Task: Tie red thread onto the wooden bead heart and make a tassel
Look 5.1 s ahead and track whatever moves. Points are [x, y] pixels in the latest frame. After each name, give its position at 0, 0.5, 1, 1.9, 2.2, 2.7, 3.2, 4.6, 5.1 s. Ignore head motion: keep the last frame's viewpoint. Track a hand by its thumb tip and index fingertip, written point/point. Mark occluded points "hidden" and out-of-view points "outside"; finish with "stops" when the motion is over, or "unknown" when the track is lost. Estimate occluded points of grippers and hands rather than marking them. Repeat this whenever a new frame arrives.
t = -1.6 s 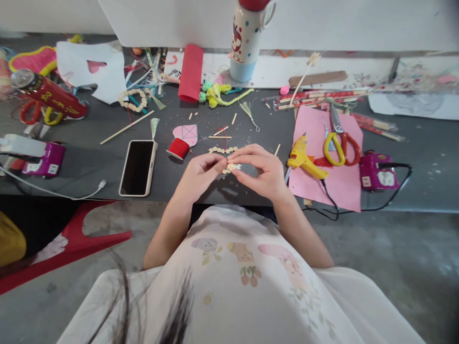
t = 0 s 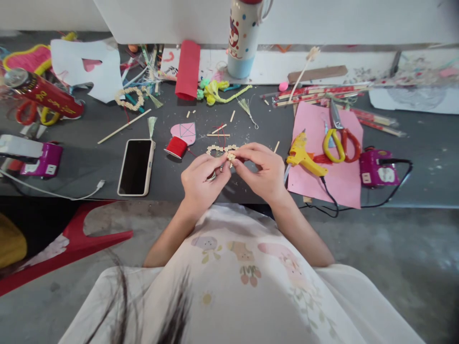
left hand: [227, 164]/[231, 160] [229, 162]/[232, 156] [231, 158]/[233, 148] [232, 165]/[234, 156] [235, 167]/[234, 158] [236, 167]/[232, 159] [224, 160]/[230, 155] [231, 164]/[234, 157] [238, 165]/[240, 161]
right hand: [233, 160]/[226, 157] [231, 159]/[229, 156] [236, 152]/[236, 152] [238, 161]/[229, 155] [237, 160]/[228, 156] [236, 161]/[227, 159] [231, 159]/[227, 152] [239, 160]/[233, 159] [239, 169]/[234, 165]

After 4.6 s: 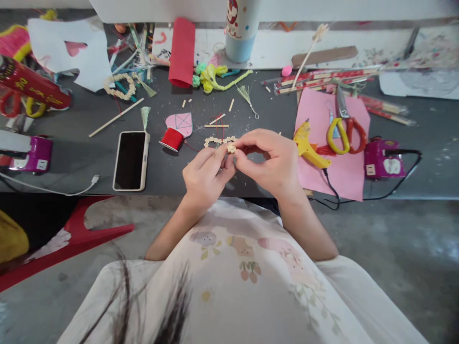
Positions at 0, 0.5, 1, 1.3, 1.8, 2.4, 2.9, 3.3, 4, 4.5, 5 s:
small wooden bead cluster: [231, 148] [235, 153] [235, 158] [234, 159] [233, 162] [233, 160] [237, 161] [242, 159] [253, 151] [257, 162] [257, 166]
pale green tassel: hidden hidden hidden hidden [210, 178] hidden hidden hidden [239, 177] [245, 175] [252, 183]
left hand: [229, 156]/[233, 149] [237, 157]/[239, 153] [238, 165]/[244, 162] [236, 165]/[241, 160] [235, 166]/[240, 159] [234, 164]/[240, 158] [235, 171]/[233, 149] [238, 171]/[234, 143] [244, 163]/[231, 169] [251, 173]/[252, 151] [242, 166]/[245, 152]
right hand: [237, 153]/[231, 151] [238, 161]/[232, 157] [237, 164]/[235, 164] [238, 164]/[236, 163] [242, 163]/[232, 161] [239, 164]/[231, 156] [238, 171]/[234, 164] [243, 165]/[239, 157] [254, 157]/[254, 152] [257, 167]/[255, 164] [259, 166]/[253, 170]

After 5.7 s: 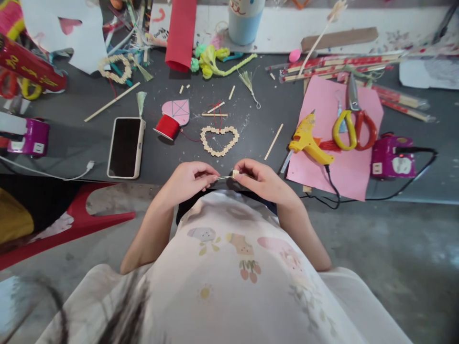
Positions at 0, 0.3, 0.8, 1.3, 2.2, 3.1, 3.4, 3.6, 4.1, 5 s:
small wooden bead cluster: [235, 174] [234, 173] [230, 176] [231, 171] [222, 172] [218, 174] [220, 179] [225, 175] [227, 173] [227, 171]
left hand: [218, 178]/[219, 179] [218, 182]/[218, 184] [216, 164]/[214, 168] [216, 159]/[215, 162] [220, 150]/[218, 152] [220, 149]/[219, 152] [218, 149]/[218, 152] [218, 149]/[219, 151] [215, 146]/[217, 147] [215, 163]/[215, 164]
right hand: [234, 175]/[236, 177] [233, 175]/[235, 176] [229, 178]/[231, 179] [231, 175]/[232, 175] [223, 176]/[223, 174] [219, 176]/[220, 177] [222, 182]/[222, 182] [227, 179]/[227, 179] [228, 177]/[226, 174] [228, 175]/[230, 174]

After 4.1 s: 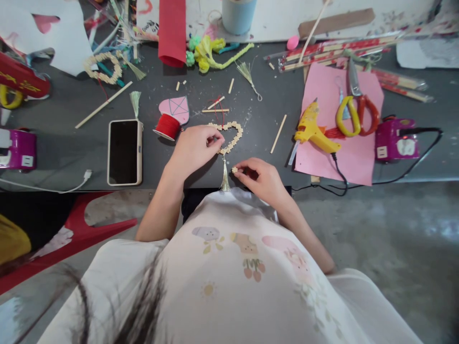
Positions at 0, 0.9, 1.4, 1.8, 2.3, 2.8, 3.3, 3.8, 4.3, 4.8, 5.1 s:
small wooden bead cluster: [235, 170] [235, 168] [239, 165] [241, 162] [241, 161] [239, 160] [234, 163] [236, 157] stops
left hand: [221, 142]/[222, 143] [221, 161]/[221, 161] [226, 152]/[224, 152] [225, 151]/[225, 153] [225, 152]/[224, 155] [233, 158]/[228, 162] [234, 154]/[227, 159] [236, 153]/[228, 159] [233, 158]/[229, 161] stops
right hand: [237, 174]/[234, 171] [236, 172]/[237, 170] [240, 169]/[240, 167] [242, 166]/[242, 165] [242, 164]/[240, 161] [239, 164]/[238, 160] [235, 168]/[235, 163] [231, 164]/[238, 159] [235, 161]/[236, 153] stops

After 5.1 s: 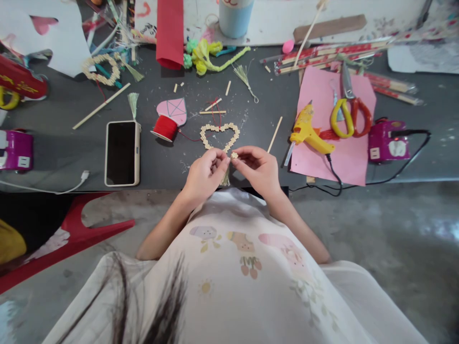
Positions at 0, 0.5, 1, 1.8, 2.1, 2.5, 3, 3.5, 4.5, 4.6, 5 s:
small wooden bead cluster: [235, 156] [236, 154] [238, 153] [239, 155] [235, 163] [234, 170] [235, 173] [235, 167] stops
pale green tassel: [226, 178] [227, 178] [229, 178] [231, 175] [227, 184] [215, 197] [213, 206] [215, 194] [219, 173] [221, 175] [231, 172]
left hand: [229, 161]/[226, 164] [233, 163]/[234, 162] [232, 158]/[234, 163] [235, 164]/[233, 165] [234, 171]/[230, 173] [231, 176]/[228, 181] [232, 184]/[224, 186] [231, 168]/[232, 178] [231, 167]/[233, 171] stops
right hand: [232, 161]/[232, 155] [235, 157]/[236, 151] [238, 154]/[238, 150] [238, 158]/[240, 155] [234, 166]/[236, 162] [233, 172]/[234, 167] [236, 175]/[234, 171] [234, 171]/[235, 166] [235, 166]/[232, 161] [235, 165]/[233, 162] [235, 165]/[235, 164]

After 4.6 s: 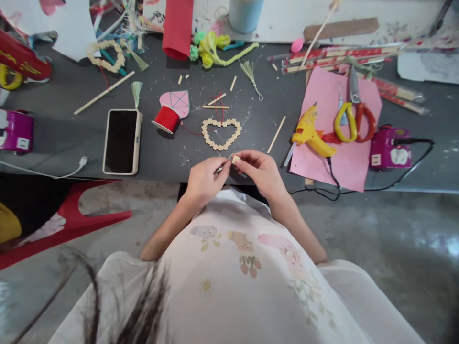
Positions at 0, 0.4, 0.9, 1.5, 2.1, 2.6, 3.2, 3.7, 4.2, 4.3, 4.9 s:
pale green tassel: [219, 170] [229, 168] [230, 169] [230, 169] [230, 167] [230, 170] [228, 179] [230, 184] [230, 184] [226, 188] [224, 164]
left hand: [229, 164]/[231, 167] [229, 166]/[229, 164] [229, 166]/[230, 163] [225, 167]/[229, 163] [227, 168]/[230, 162] [232, 168]/[230, 166] [229, 170]/[227, 170] [228, 172]/[227, 172] [225, 163]/[222, 167] [225, 162]/[222, 165] [220, 160]/[216, 164]
right hand: [234, 160]/[232, 158] [234, 160]/[234, 160] [235, 163]/[233, 159] [236, 163]/[234, 158] [234, 162]/[233, 159] [233, 165]/[232, 160] [228, 171]/[229, 166] [231, 169]/[234, 165] [224, 172]/[228, 166] [222, 174]/[229, 169] [220, 168]/[234, 164]

